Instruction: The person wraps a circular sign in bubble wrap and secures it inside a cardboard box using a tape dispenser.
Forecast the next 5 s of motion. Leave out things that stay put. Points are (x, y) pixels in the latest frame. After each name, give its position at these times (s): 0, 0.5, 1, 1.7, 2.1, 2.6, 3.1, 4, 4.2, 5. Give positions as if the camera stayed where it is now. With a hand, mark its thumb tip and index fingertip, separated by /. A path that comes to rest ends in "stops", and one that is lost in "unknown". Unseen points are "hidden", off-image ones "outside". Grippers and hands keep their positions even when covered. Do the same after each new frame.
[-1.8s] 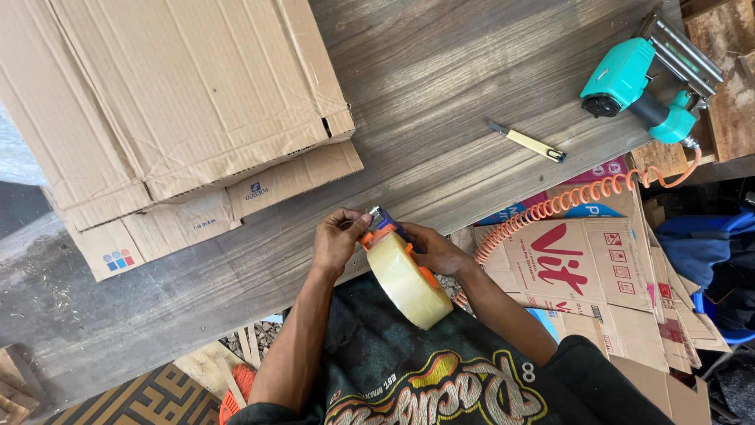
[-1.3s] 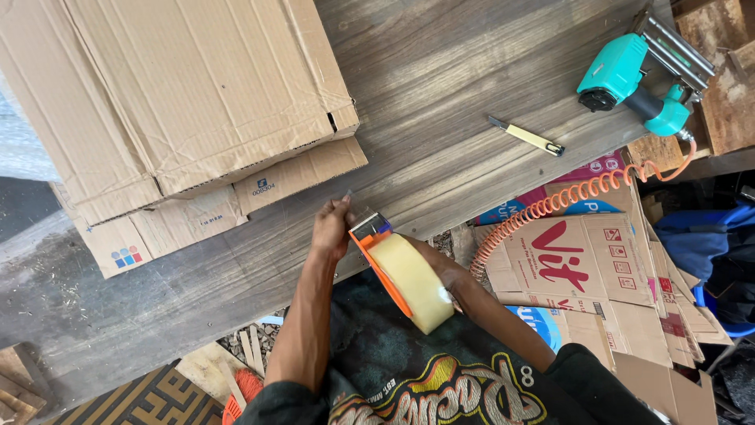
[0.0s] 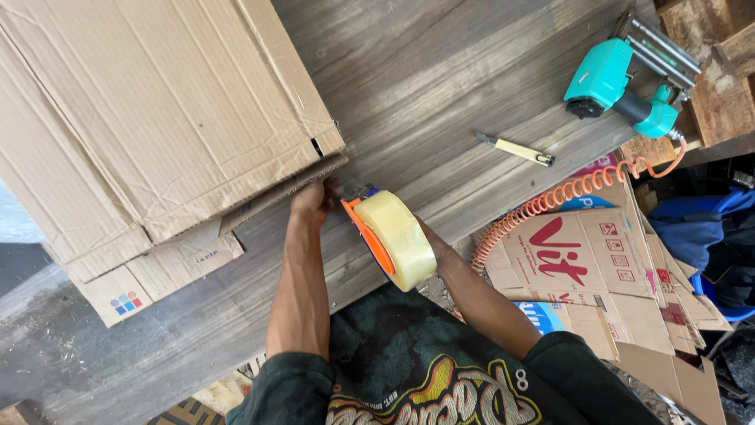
orange and blue tape dispenser with clear tape: (390, 237) (401, 246) (412, 265) (379, 240) (375, 238) (377, 250) (379, 253) (356, 201) (358, 205) (376, 163)
flattened brown cardboard box: (153, 106) (155, 116) (154, 117) (143, 119) (145, 122) (156, 130) (156, 130) (156, 130) (156, 130) (146, 123)
left hand: (331, 172)/(336, 181) (342, 184)/(321, 196) (332, 183)/(321, 192) (305, 193)/(325, 216) (321, 203)/(330, 198) (337, 205)/(340, 186) (338, 206)/(341, 185) (338, 210)/(332, 208) (336, 208)/(331, 208) (318, 181)/(319, 171)
right hand: (396, 237)/(386, 226) (401, 246)/(389, 222) (410, 272)/(394, 241) (389, 251)/(375, 221) (375, 241)/(368, 215) (379, 252)/(370, 224) (382, 252)/(377, 222) (359, 264)/(349, 223) (374, 258)/(365, 220) (381, 220)/(373, 142)

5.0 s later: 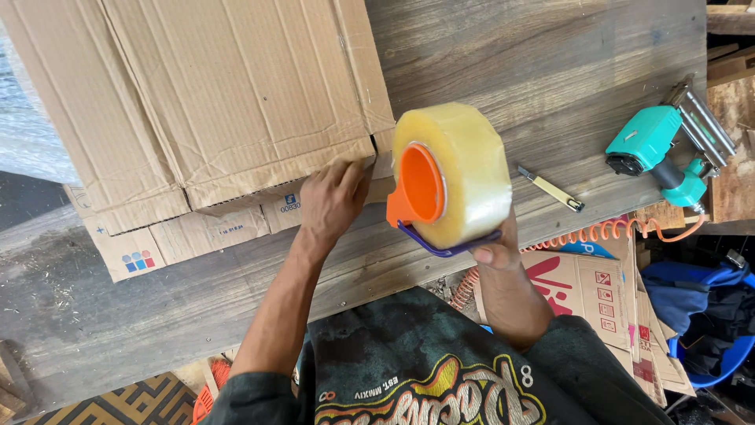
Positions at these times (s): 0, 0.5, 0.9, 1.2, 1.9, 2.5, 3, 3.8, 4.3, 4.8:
orange and blue tape dispenser with clear tape: (448, 179) (440, 169) (465, 152) (416, 121) (385, 115) (382, 108) (366, 96) (366, 102) (371, 102) (372, 100)
flattened brown cardboard box: (203, 80) (202, 80) (204, 76) (191, 85) (194, 105) (206, 104) (204, 103) (205, 96) (233, 105) (226, 94)
left hand: (361, 177)/(364, 168) (376, 165)/(391, 130) (365, 157)/(389, 126) (365, 201)/(381, 175) (372, 229)/(357, 188) (401, 222)/(332, 186) (399, 226)/(347, 188) (377, 215)/(350, 181) (378, 177)/(325, 151) (392, 179)/(323, 126)
right hand: (441, 237)/(449, 158) (432, 207)/(431, 136) (428, 190)/(423, 119) (430, 188)/(422, 118) (398, 153)/(389, 102) (384, 130)/(373, 93) (371, 98)/(361, 75) (373, 117)/(366, 103) (358, 125)/(366, 107) (354, 135)/(365, 103)

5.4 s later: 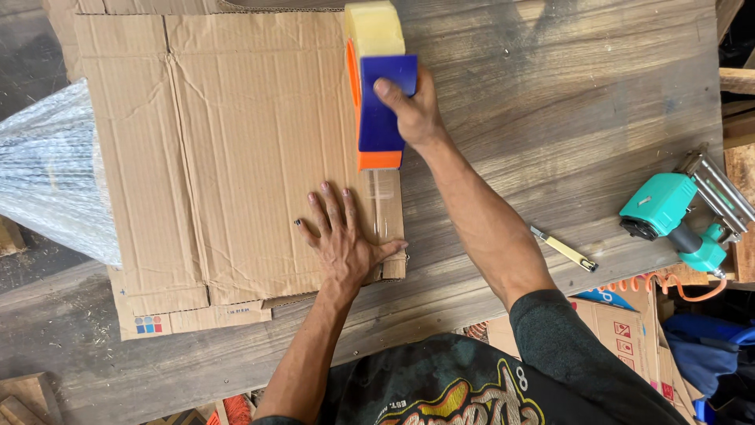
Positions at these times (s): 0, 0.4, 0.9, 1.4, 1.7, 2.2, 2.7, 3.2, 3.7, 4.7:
orange and blue tape dispenser with clear tape: (380, 83) (376, 63) (400, 126) (412, 128) (420, 142) (408, 114) (404, 103) (394, 124) (372, 51) (340, 19)
flattened brown cardboard box: (242, 153) (242, 153) (242, 153) (242, 153) (242, 153) (268, 196) (255, 196) (278, 257) (285, 261) (279, 240)
bubble-wrapped sign: (57, 171) (57, 171) (57, 171) (57, 171) (57, 171) (57, 171) (71, 196) (107, 304) stops
left hand: (408, 244)/(343, 187) (406, 253)/(343, 196) (391, 221)/(356, 141) (397, 268)/(354, 180) (394, 281)/(353, 205) (380, 205)/(360, 100) (357, 80)/(342, 66) (345, 125)/(330, 114) (353, 136)/(341, 125) (383, 122)/(341, 123)
right hand: (379, 85)/(378, 75) (368, 81)/(372, 52) (383, 153)/(393, 127) (395, 147)/(403, 125) (403, 166)/(414, 134) (390, 140)/(403, 116) (397, 130)/(403, 104) (391, 142)/(397, 113) (364, 38)/(366, 32) (327, 30)/(329, 16)

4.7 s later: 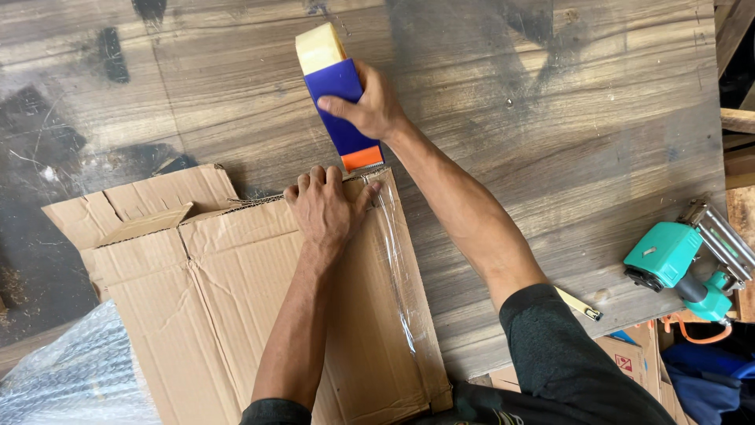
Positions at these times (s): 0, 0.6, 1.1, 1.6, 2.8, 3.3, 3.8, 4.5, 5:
orange and blue tape dispenser with clear tape: (336, 92) (373, 63) (438, 151) (440, 168) stops
flattened brown cardboard box: (271, 328) (270, 321) (282, 343) (278, 342) (230, 220) (224, 228) (216, 232) (215, 236) (215, 220)
bubble-wrapped sign: (85, 372) (85, 372) (85, 372) (89, 390) (64, 323) (50, 333) stops
left hand: (381, 184)/(338, 182) (376, 178)/(366, 173) (399, 229)/(362, 190) (357, 347)/(318, 307) (317, 359)/(282, 316) (290, 348)/(279, 329) (288, 324)/(269, 318) (294, 317)/(266, 306) (260, 341)/(199, 342)
right hand: (323, 103)/(325, 82) (333, 123)/(361, 90) (406, 197)/(424, 165) (341, 380)/(348, 320) (348, 309)/(316, 254) (318, 327)/(313, 316) (308, 319)/(298, 296) (312, 310)/(298, 271) (307, 318)/(299, 270)

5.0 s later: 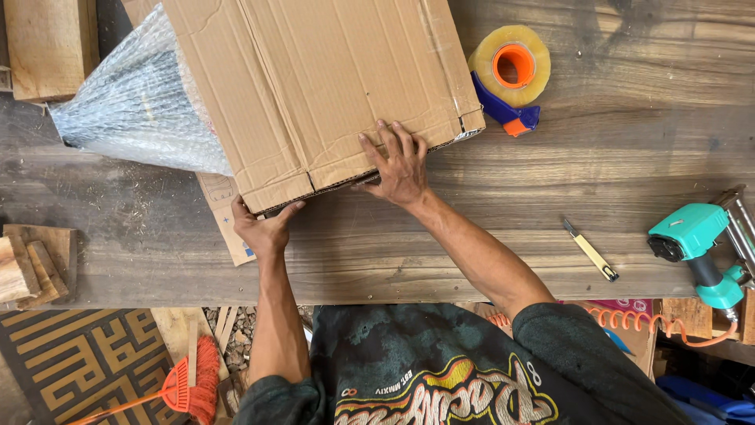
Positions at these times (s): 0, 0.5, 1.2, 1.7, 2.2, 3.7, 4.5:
orange and blue tape dispenser with clear tape: (508, 77) (508, 77) (508, 77) (508, 77) (508, 77) (520, 131) (413, 185)
flattened brown cardboard box: (313, 52) (314, 53) (317, 63) (325, 87) (325, 85) (359, 91) (326, 103)
bubble-wrapped sign: (144, 104) (144, 104) (144, 112) (144, 113) (144, 113) (181, 116) (141, 126)
left hand: (300, 206)/(247, 188) (306, 197)/(250, 189) (303, 209)/(265, 192) (249, 218)/(246, 222) (236, 219)/(241, 225) (507, 181)/(488, 159) (402, 243)/(400, 242)
right hand: (350, 190)/(360, 137) (348, 186)/(358, 131) (340, 204)/(345, 144) (332, 236)/(346, 177) (330, 228)/(333, 177) (495, 145)/(513, 135) (398, 192)/(409, 185)

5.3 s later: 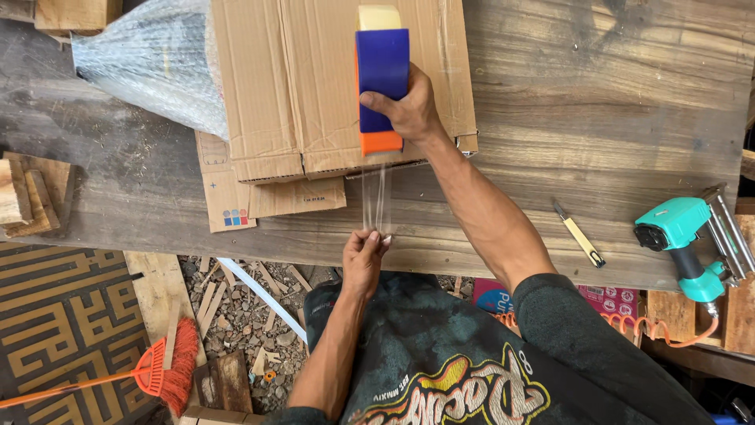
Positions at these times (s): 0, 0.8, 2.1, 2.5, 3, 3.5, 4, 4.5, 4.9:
orange and blue tape dispenser with clear tape: (381, 78) (362, 86) (326, 79) (327, 62) (327, 40) (334, 36) (329, 36) (369, 42) (359, 64)
flattened brown cardboard box: (340, 41) (340, 41) (333, 42) (330, 38) (324, 2) (326, 6) (330, 4) (338, 10) (351, 47)
bubble-wrapped sign: (156, 61) (156, 61) (156, 61) (156, 61) (156, 61) (156, 61) (156, 61) (180, 89) (190, 123)
left hand: (377, 233)/(370, 237) (358, 194)/(358, 195) (344, 191)/(327, 183) (342, 186)/(324, 181) (345, 166)/(309, 153) (355, 158)/(323, 131) (356, 153)/(329, 128) (392, 160)/(358, 131) (401, 173)/(369, 152)
right hand: (364, 97)/(373, 81) (346, 135)/(367, 91) (320, 151)/(337, 107) (319, 124)/(336, 83) (319, 105)/(338, 65) (326, 101)/(342, 58) (322, 104)/(341, 61) (357, 103)/(372, 63) (356, 98)/(366, 78)

